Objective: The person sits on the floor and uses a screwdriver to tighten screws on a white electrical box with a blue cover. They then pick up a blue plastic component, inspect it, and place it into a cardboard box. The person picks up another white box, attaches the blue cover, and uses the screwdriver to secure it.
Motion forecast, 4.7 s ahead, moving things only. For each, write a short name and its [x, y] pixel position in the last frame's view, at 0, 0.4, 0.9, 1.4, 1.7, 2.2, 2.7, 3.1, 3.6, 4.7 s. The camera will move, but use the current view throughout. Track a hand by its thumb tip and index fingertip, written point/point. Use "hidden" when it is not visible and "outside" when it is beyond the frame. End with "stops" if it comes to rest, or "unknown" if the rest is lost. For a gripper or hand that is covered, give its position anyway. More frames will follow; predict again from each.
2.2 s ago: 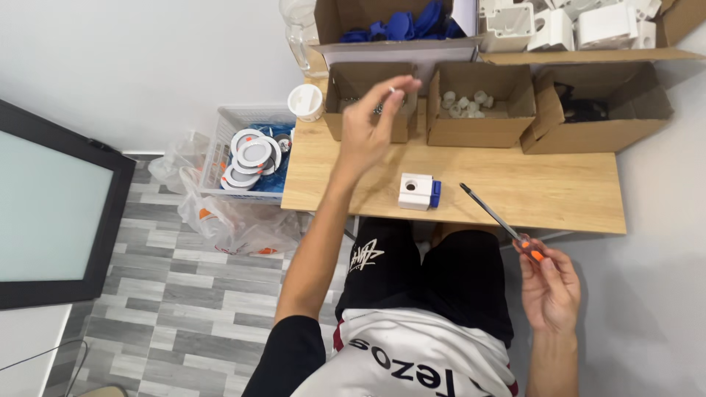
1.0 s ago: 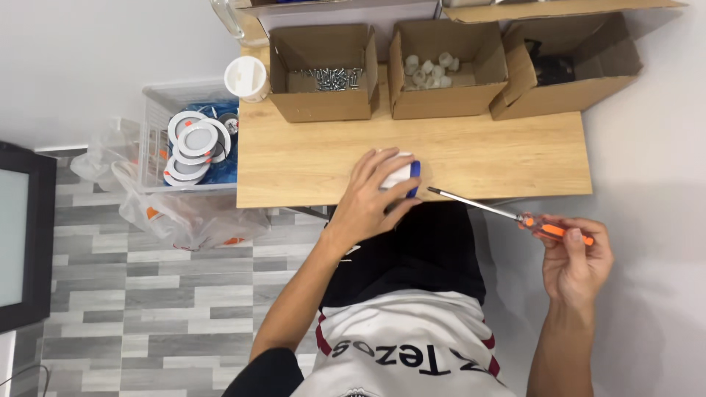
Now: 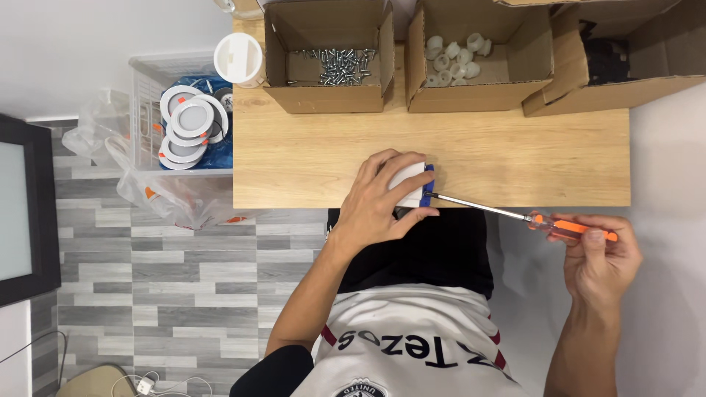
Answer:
right hand: [593, 227]/[581, 222] [596, 231]/[581, 227] [598, 226]/[582, 222] [574, 215]/[562, 216] [563, 230]/[576, 220] [570, 215]/[567, 212] [576, 207]/[556, 209] [566, 230]/[582, 214] [569, 222]/[565, 215] [550, 233]/[556, 203]

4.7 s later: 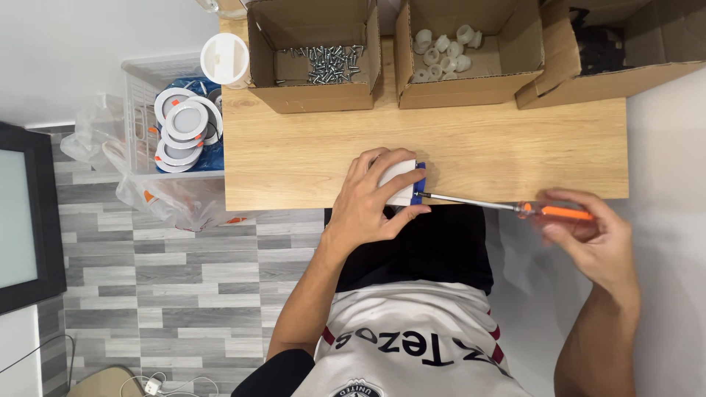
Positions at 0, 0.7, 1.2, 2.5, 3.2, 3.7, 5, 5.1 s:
orange-handled screwdriver: [521, 207] [521, 213] [523, 209] [521, 217] [521, 215] [531, 216] [500, 207] [508, 201]
left hand: [428, 207]/[423, 174] [429, 207]/[421, 174] [430, 207]/[423, 174] [428, 208]/[422, 175] [428, 207]/[422, 174] [419, 214]/[412, 178] [352, 119]/[354, 90] [393, 168]/[392, 133]
right hand: [546, 227]/[551, 196] [571, 203]/[549, 202] [575, 222]/[567, 191] [559, 221]/[550, 214] [562, 227]/[559, 214] [569, 239]/[581, 227] [536, 233]/[539, 218] [552, 227]/[547, 215]

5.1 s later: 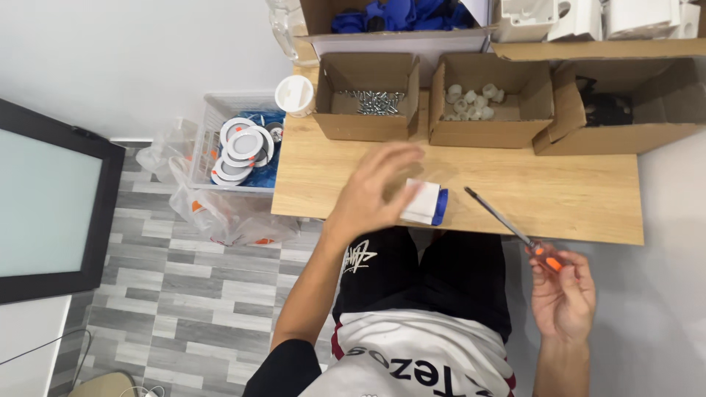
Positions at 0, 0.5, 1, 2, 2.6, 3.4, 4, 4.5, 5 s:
orange-handled screwdriver: [525, 239] [551, 241] [547, 257] [543, 259] [541, 252] [540, 254] [536, 258] [545, 256] [546, 256]
left hand: [421, 184]/[422, 156] [438, 216]/[434, 181] [444, 222]/[445, 205] stops
right hand: [567, 268]/[562, 256] [611, 258]/[604, 256] [610, 267]/[601, 266] [603, 255]/[581, 290] [583, 265]/[582, 253] [579, 266]/[575, 255] [583, 257]/[564, 260] [589, 265]/[588, 255] [590, 266]/[586, 257]

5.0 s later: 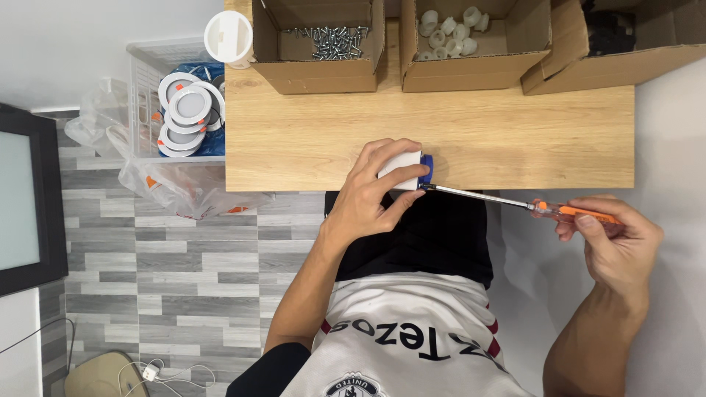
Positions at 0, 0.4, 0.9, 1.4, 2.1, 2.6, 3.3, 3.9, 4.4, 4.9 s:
right hand: [579, 214]/[575, 205] [601, 216]/[571, 211] [572, 219]/[581, 205] [577, 205]/[575, 192] [568, 213]/[566, 203] [573, 202]/[558, 203] [571, 209]/[561, 204] [569, 208]/[556, 205] [565, 228]/[566, 201] [560, 230]/[577, 218]

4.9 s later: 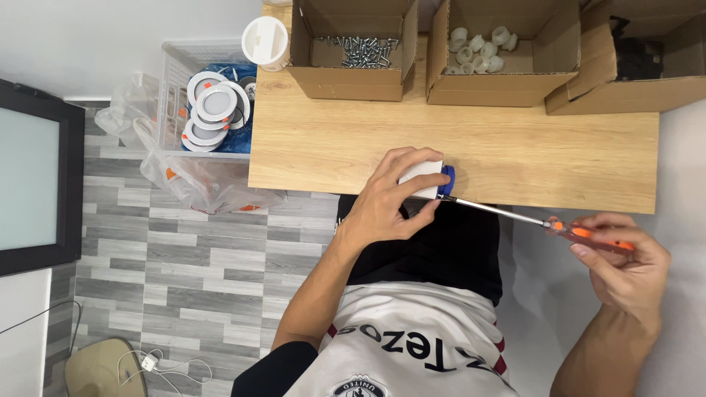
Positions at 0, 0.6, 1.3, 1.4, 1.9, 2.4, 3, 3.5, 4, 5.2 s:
orange-handled screwdriver: [548, 225] [546, 223] [545, 223] [542, 224] [550, 223] [563, 227] [591, 220] [577, 215] [565, 212] [542, 219]
white electrical box with blue cover: [426, 180] [426, 180] [426, 180] [424, 180] [426, 180] [426, 178] [421, 180] [421, 180] [426, 166] [422, 178]
small silver screw: [440, 196] [441, 196] [440, 196] [440, 196] [442, 195] [445, 192] [386, 65] hidden hidden hidden
left hand: [439, 197]/[448, 182] [440, 196]/[446, 181] [436, 196]/[445, 181] [436, 195]/[444, 180] [438, 194]/[445, 180] [443, 191]/[441, 189] [384, 71]/[378, 68] [420, 131]/[400, 116] [446, 191]/[444, 144] [434, 197]/[440, 181]
right hand: [576, 251]/[595, 239] [573, 246]/[596, 225] [579, 244]/[587, 215] [595, 224]/[570, 225] [579, 246]/[610, 223] [603, 250]/[615, 238] [635, 245]/[647, 238] [616, 245]/[632, 237] [621, 237]/[629, 230] [607, 227]/[588, 221]

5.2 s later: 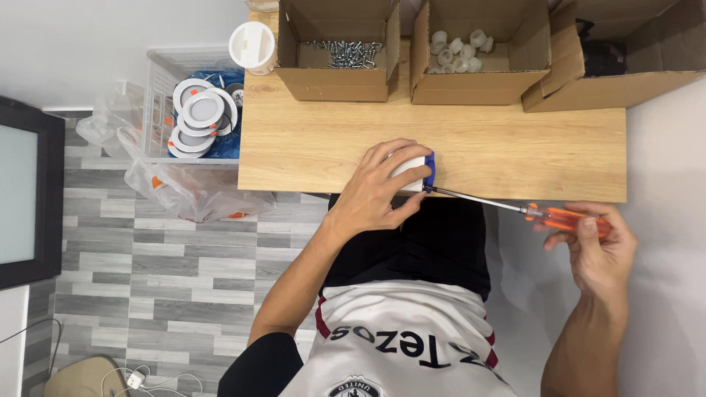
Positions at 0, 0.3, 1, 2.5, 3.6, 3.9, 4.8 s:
right hand: [586, 215]/[569, 211] [570, 219]/[565, 209] [558, 223]/[562, 196] [560, 228]/[571, 228] [567, 210]/[562, 197] [563, 216]/[569, 208] [557, 223]/[567, 212]

